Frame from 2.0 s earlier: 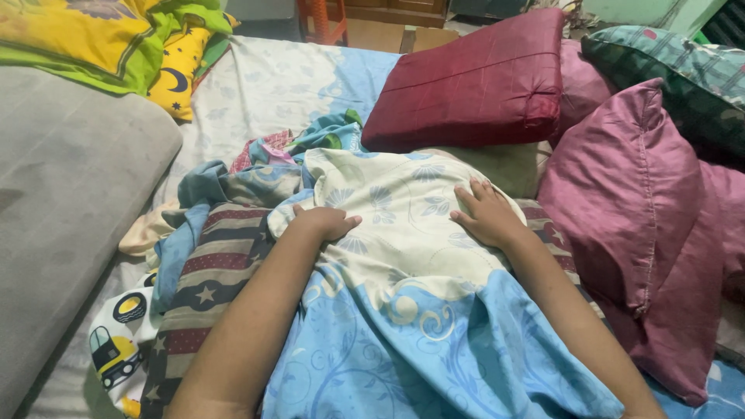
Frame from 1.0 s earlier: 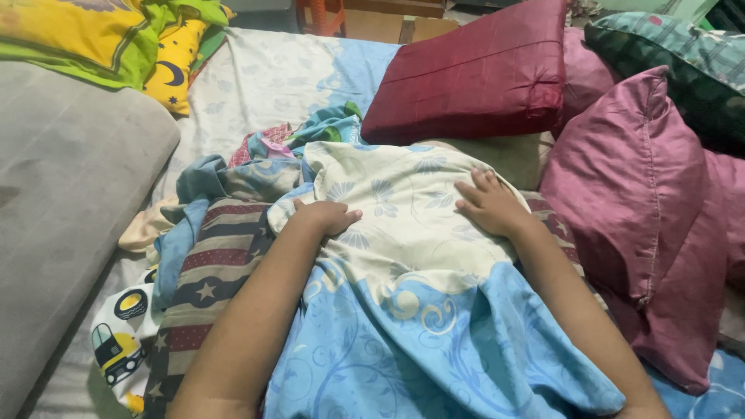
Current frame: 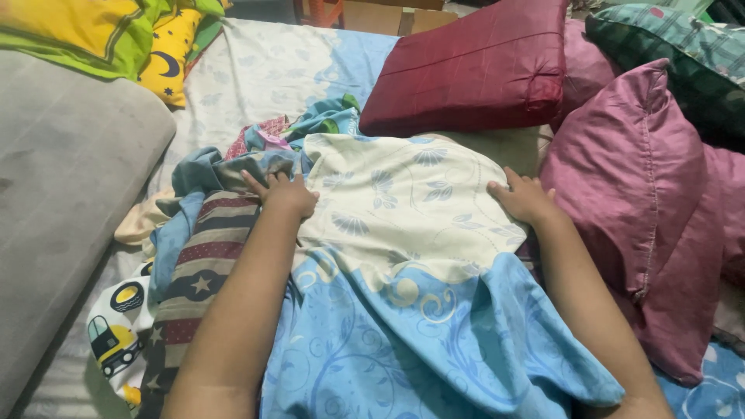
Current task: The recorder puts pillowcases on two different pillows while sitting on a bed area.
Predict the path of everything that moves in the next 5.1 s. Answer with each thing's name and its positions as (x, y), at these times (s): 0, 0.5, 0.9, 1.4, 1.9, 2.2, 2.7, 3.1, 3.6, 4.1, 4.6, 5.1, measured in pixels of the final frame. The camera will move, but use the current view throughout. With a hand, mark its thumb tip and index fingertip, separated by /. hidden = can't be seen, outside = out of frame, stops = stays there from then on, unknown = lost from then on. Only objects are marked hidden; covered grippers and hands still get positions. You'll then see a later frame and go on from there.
blue and cream floral pillowcase: (413, 285) (412, 286) (411, 285) (408, 299) (409, 295) (399, 227) (333, 142) (336, 189) (329, 192) (336, 174) (340, 197) (340, 197)
left hand: (318, 193)/(298, 175) (327, 199)/(309, 193) (314, 170)/(311, 168) (335, 220)/(340, 192) (332, 224)/(338, 198) (302, 104)/(293, 65) (250, 138)/(237, 126) (246, 181)/(242, 182) (295, 213)/(269, 180) (272, 196)/(270, 188) (327, 229)/(312, 198) (321, 249)/(316, 239)
right hand: (489, 185)/(506, 167) (485, 187)/(502, 184) (488, 176)/(494, 166) (489, 229)/(487, 221) (479, 226)/(464, 217) (479, 115)/(473, 89) (465, 146)/(471, 130) (428, 190)/(425, 181) (411, 237)/(408, 223) (451, 172)/(446, 167) (411, 226)/(402, 202) (409, 227)/(409, 230)

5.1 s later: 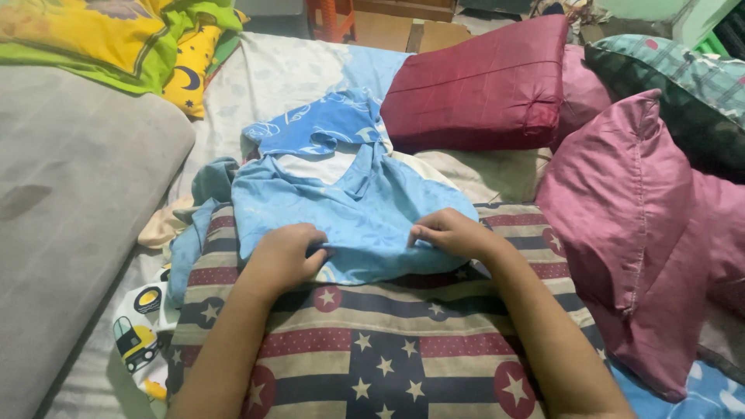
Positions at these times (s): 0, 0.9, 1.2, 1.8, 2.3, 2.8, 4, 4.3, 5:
blue and cream floral pillowcase: (347, 204) (348, 201) (347, 202) (347, 200) (364, 251) (362, 246) (357, 244) (357, 248) (360, 259)
left hand: (328, 254)/(323, 244) (325, 240)/(320, 235) (320, 234)/(316, 231) (313, 234)/(312, 228) (272, 285)/(313, 283) (261, 205)/(269, 204) (205, 209)/(197, 198) (237, 205)/(227, 191) (236, 213)/(205, 190)
right hand: (414, 235)/(414, 237) (461, 186)/(465, 186) (446, 207)/(454, 192) (453, 200)/(455, 193) (495, 214)/(480, 220) (453, 201)/(442, 204) (493, 191)/(493, 198) (464, 196)/(462, 189) (471, 205)/(459, 186)

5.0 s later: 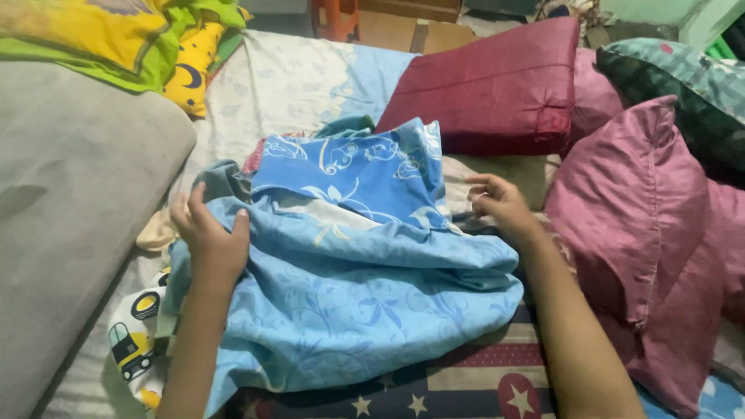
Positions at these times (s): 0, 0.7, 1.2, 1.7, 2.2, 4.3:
blue and cream floral pillowcase: (361, 256) (354, 239) (233, 226) (244, 219) (248, 218) hidden
stars and stripes pillow: (413, 384) (413, 384) (413, 384) (413, 384) (407, 365) (398, 347)
left hand: (237, 209)/(205, 185) (289, 298)/(319, 280) outside (338, 251)/(332, 193) (317, 219)/(322, 210) unknown
right hand: (473, 203)/(461, 184) (455, 203)/(453, 193) (359, 285)/(351, 277) (394, 266)/(398, 249) (351, 287)/(366, 267) (391, 264)/(402, 233)

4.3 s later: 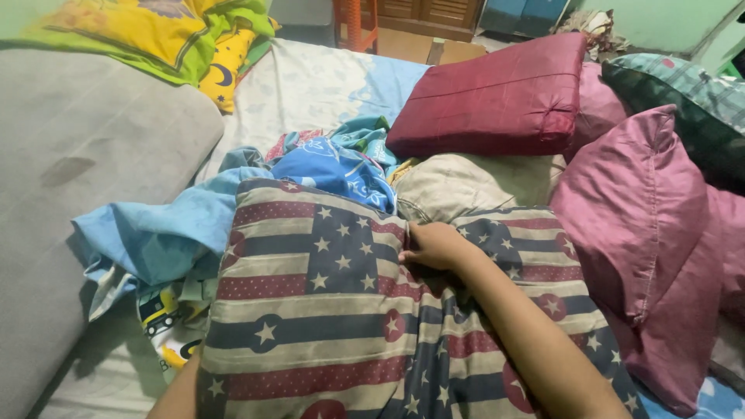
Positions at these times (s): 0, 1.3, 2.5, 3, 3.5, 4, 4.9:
blue and cream floral pillowcase: hidden (177, 252) (303, 167) (296, 168) (308, 160) (306, 165) (308, 171)
stars and stripes pillow: (407, 308) (413, 317) (452, 302) (438, 276) (435, 267) (430, 271) (427, 277)
right hand: (402, 260)/(414, 232) (367, 236)/(377, 238) (386, 248)/(390, 232) (382, 238)/(384, 224) (376, 228)/(387, 206) (372, 231)/(380, 210) (371, 231)/(382, 215)

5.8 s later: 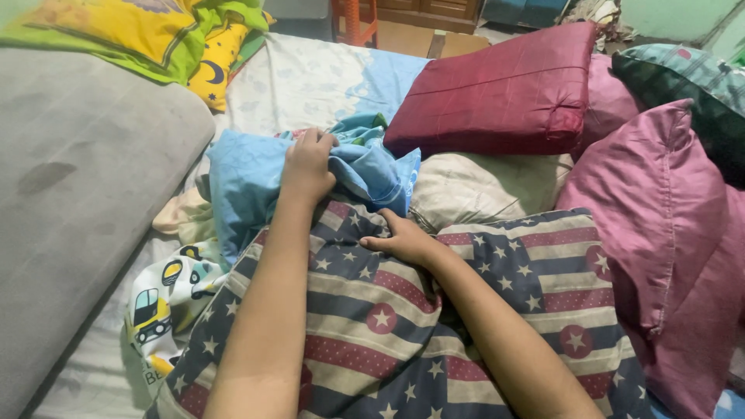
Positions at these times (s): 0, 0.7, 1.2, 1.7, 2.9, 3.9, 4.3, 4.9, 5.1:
blue and cream floral pillowcase: (303, 175) (304, 176) (305, 175) (306, 174) (306, 149) (307, 159) stops
left hand: (323, 168)/(334, 144) (326, 170)/(331, 155) (326, 171)/(332, 156) (327, 170)/(332, 155) (288, 135)/(283, 127) (302, 134)/(298, 132) (301, 137)/(300, 135) (305, 140)/(301, 138) (306, 141)/(302, 139)
right hand: (363, 244)/(376, 212) (363, 243)/(374, 214) (362, 243)/(377, 211) (362, 242)/(377, 212) (365, 226)/(375, 199) (361, 233)/(371, 204) stops

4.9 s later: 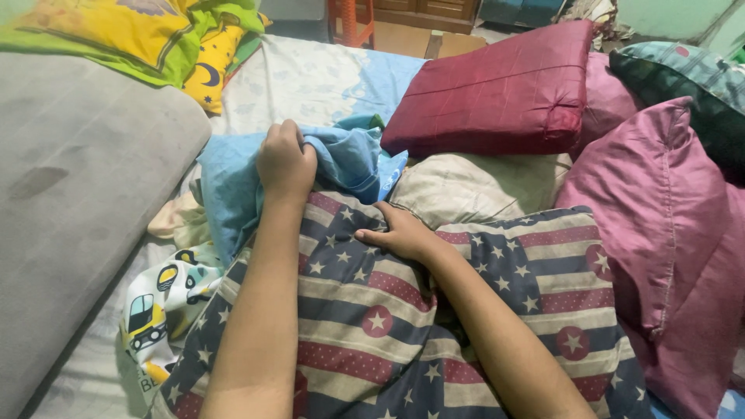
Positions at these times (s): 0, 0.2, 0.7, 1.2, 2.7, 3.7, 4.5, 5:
blue and cream floral pillowcase: (303, 161) (302, 161) (301, 162) (298, 143) (297, 162) stops
left hand: (302, 141)/(298, 139) (303, 142)/(299, 140) (304, 143)/(300, 140) (299, 164)/(271, 99) (293, 163)/(277, 120) (295, 161)/(285, 129) (300, 135)/(297, 130) (293, 135)/(294, 129)

